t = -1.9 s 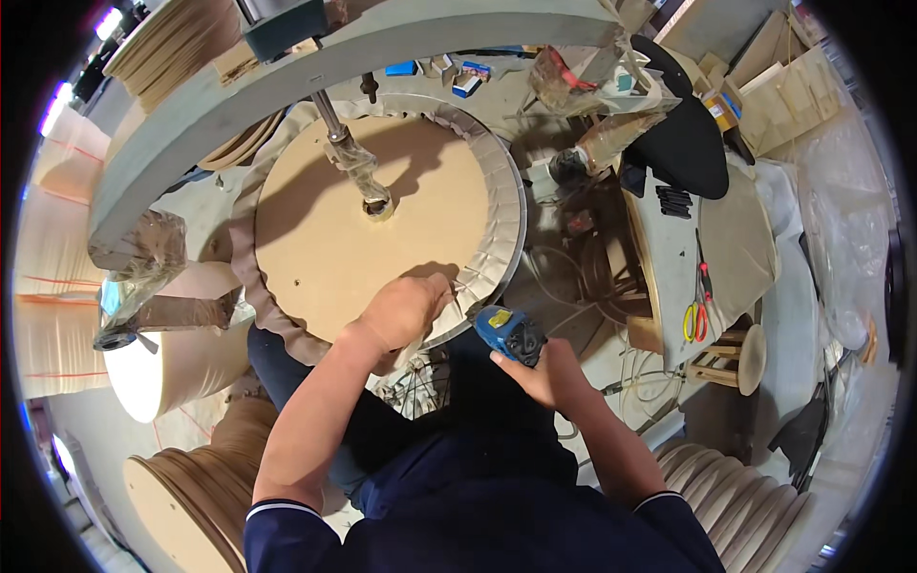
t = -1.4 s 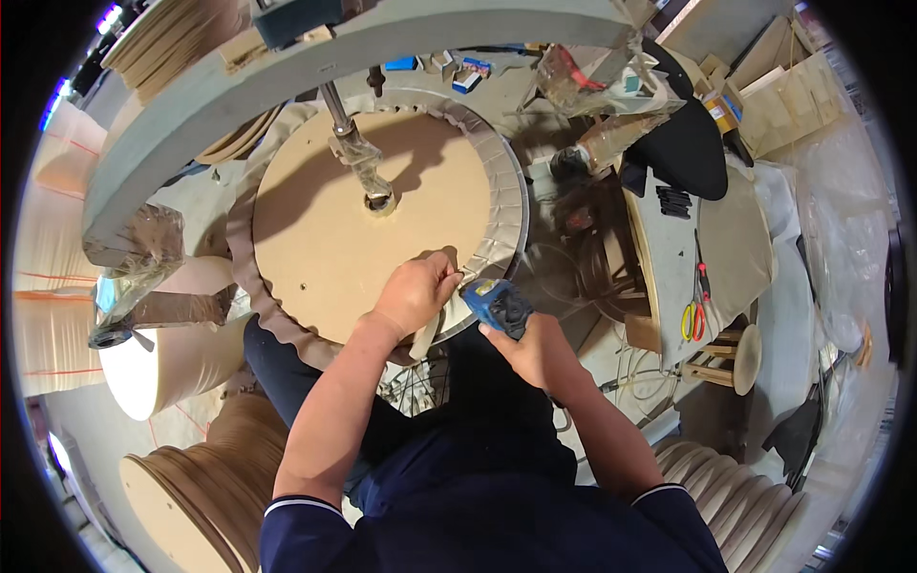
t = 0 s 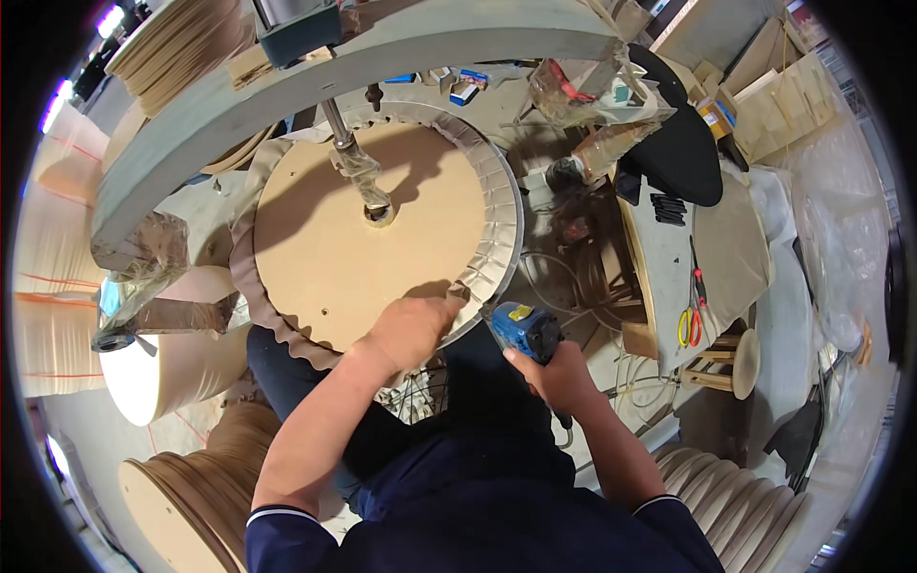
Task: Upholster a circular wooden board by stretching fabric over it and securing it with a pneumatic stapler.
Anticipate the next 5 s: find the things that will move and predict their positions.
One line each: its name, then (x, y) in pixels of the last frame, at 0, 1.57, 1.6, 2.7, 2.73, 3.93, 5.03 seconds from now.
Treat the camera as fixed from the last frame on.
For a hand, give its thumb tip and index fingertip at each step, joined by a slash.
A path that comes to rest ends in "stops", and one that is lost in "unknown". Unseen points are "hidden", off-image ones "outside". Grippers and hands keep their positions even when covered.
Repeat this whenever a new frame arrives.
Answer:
blue pneumatic stapler: (526, 332) (489, 314) (489, 312) (493, 311) (499, 311) (532, 324) (523, 329)
left hand: (445, 322)/(460, 304) (459, 288)/(445, 285) (459, 286)/(447, 283) (459, 279)/(447, 280) (460, 286)/(450, 281) (453, 324)/(467, 298) (449, 324)/(457, 308)
right hand: (511, 355)/(519, 356) (480, 341)/(494, 331) (481, 338)/(495, 330) (480, 333)/(497, 340) (486, 336)/(502, 344) (513, 346)/(520, 355) (508, 355)/(515, 353)

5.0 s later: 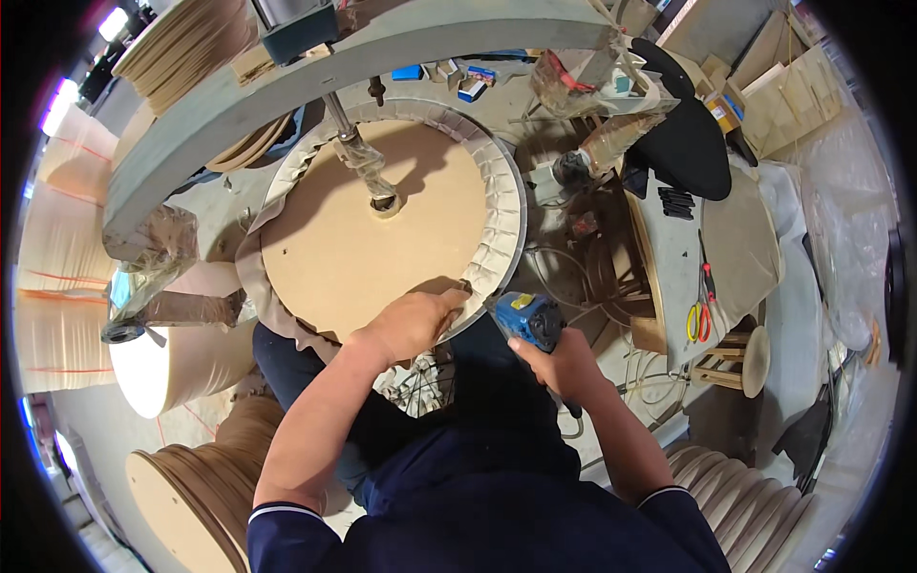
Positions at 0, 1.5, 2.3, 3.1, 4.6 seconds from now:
blue pneumatic stapler: (529, 321) (493, 332) (509, 332) (530, 322) (567, 288)
left hand: (454, 316)/(463, 300) (456, 300)/(438, 300) (451, 308)/(450, 298) (454, 326)/(465, 308) (250, 291)/(253, 292)
right hand: (513, 347)/(521, 345) (482, 355)/(493, 341) (498, 357)/(509, 344) (515, 343)/(527, 354) (555, 301)/(562, 310)

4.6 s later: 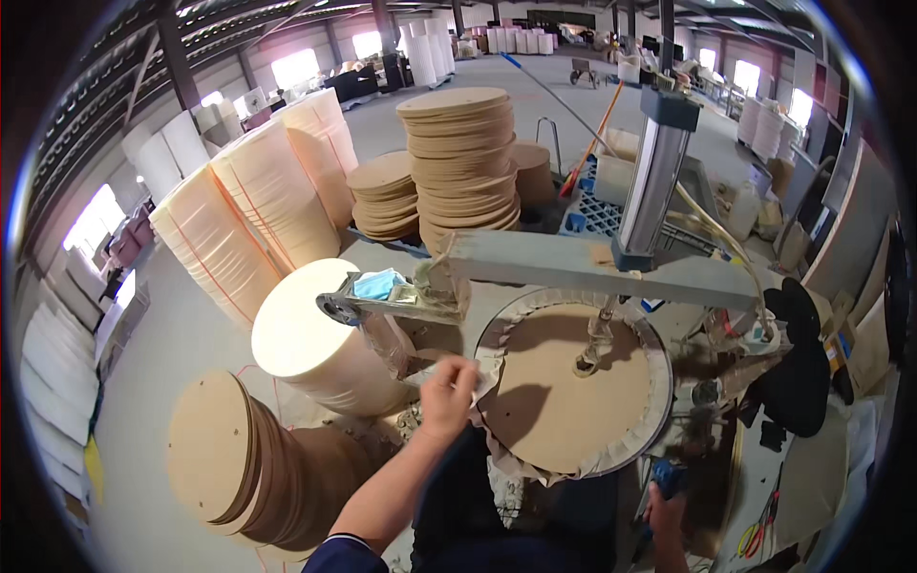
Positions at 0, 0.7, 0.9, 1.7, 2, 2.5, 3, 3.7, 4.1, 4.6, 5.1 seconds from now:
blue pneumatic stapler: (665, 478) (652, 500) (654, 509) (647, 526) (642, 494) (613, 495) (611, 474) (612, 495) (609, 477) (630, 491) (611, 487)
left hand: (475, 366)/(474, 368) (402, 288)/(408, 270) (447, 327)/(448, 326) (587, 471)/(600, 451) (580, 466)/(597, 457) (586, 459)/(580, 454) (598, 448)/(587, 444) (586, 457)/(578, 452) (597, 451)/(585, 447) (587, 463)/(596, 456) (592, 453)/(583, 451)
right hand: (652, 485)/(653, 495) (636, 507)/(635, 514) (638, 511)/(635, 522) (629, 530)/(625, 541) (620, 504)/(622, 510) (598, 508)/(608, 502) (599, 488)/(609, 487) (599, 506)/(609, 502) (596, 490)/(606, 487) (612, 503)/(616, 505) (596, 498)/(607, 494)

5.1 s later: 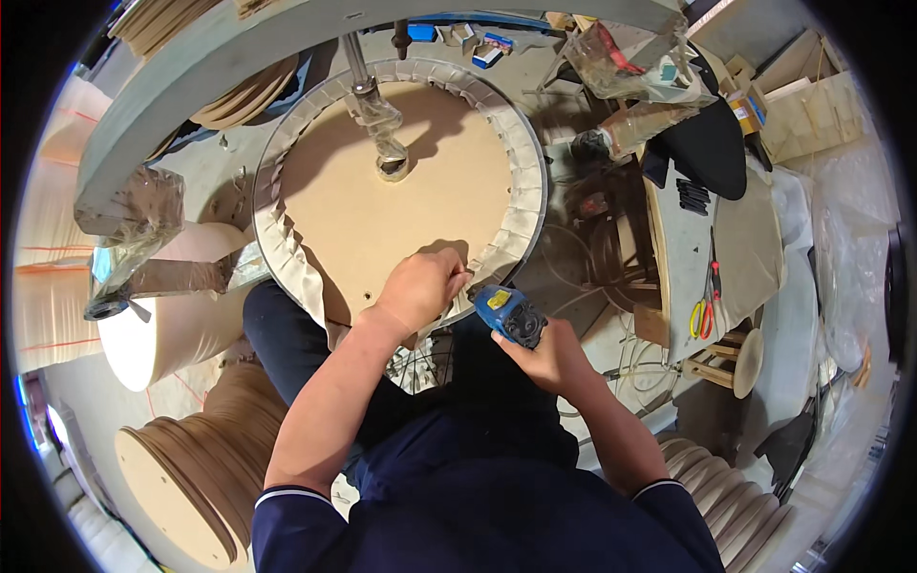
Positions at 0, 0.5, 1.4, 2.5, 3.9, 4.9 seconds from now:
blue pneumatic stapler: (510, 315) (553, 299) (503, 300) (503, 301) (526, 298) (505, 300)
left hand: (466, 276)/(454, 275) (483, 296)/(490, 260) (473, 267)/(458, 264) (466, 270)/(456, 268) (478, 270)/(469, 257) (471, 266)/(456, 267)
right hand: (497, 340)/(510, 323) (533, 321)/(541, 336) (493, 327)/(503, 310) (494, 327)/(505, 310) (511, 322)/(526, 332) (495, 326)/(508, 313)

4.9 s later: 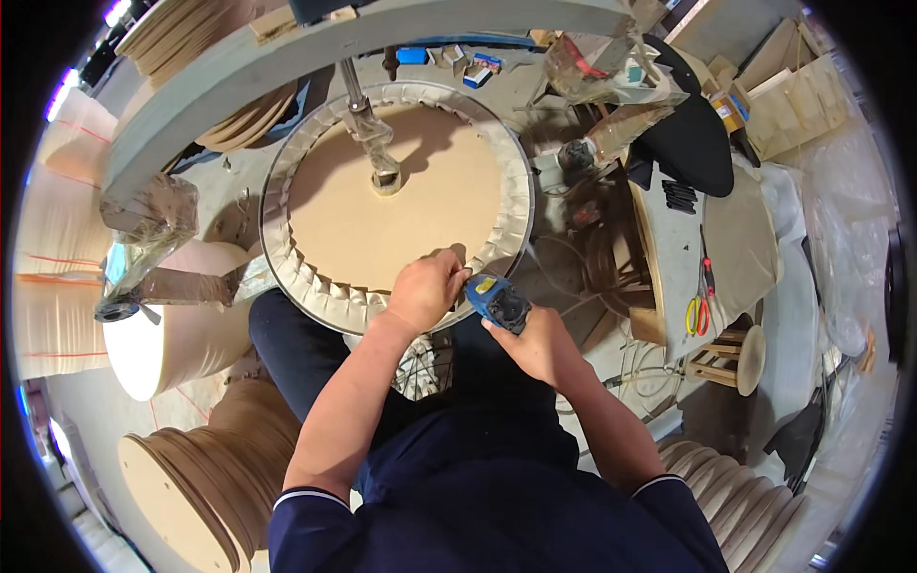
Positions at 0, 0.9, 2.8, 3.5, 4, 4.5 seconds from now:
blue pneumatic stapler: (499, 302) (506, 322) (522, 318) (496, 301) (523, 308) (494, 309)
left hand: (466, 272)/(452, 274) (462, 284)/(450, 281) (445, 296)/(453, 286) (457, 273)/(448, 270) (448, 294)/(468, 280) (450, 279)/(446, 275)
right hand: (490, 327)/(502, 316) (495, 347)/(506, 330) (508, 344)/(522, 334) (486, 323)/(501, 320) (509, 336)/(518, 334) (483, 335)/(497, 322)

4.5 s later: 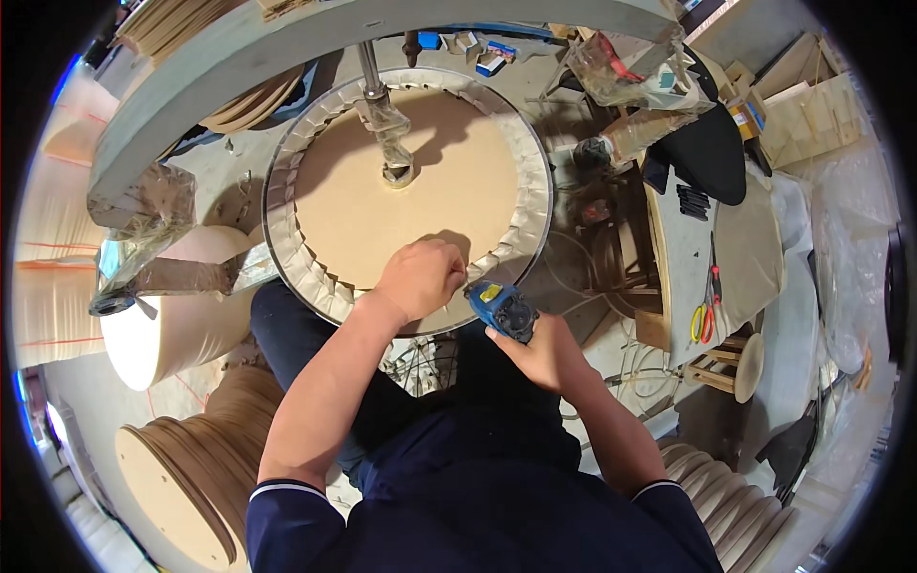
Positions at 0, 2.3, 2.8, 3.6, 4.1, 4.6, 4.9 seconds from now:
blue pneumatic stapler: (503, 309) hidden hidden hidden (680, 281) stops
scissors with red and yellow handles: (702, 318) hidden hidden (689, 214) (535, 306) (502, 293) (480, 297)
left hand: (458, 275)/(454, 271) (441, 295)/(438, 274) (436, 288)/(432, 270) (358, 258)/(350, 248) (412, 324)/(409, 312) (404, 313)/(400, 302) (401, 309)/(399, 303)

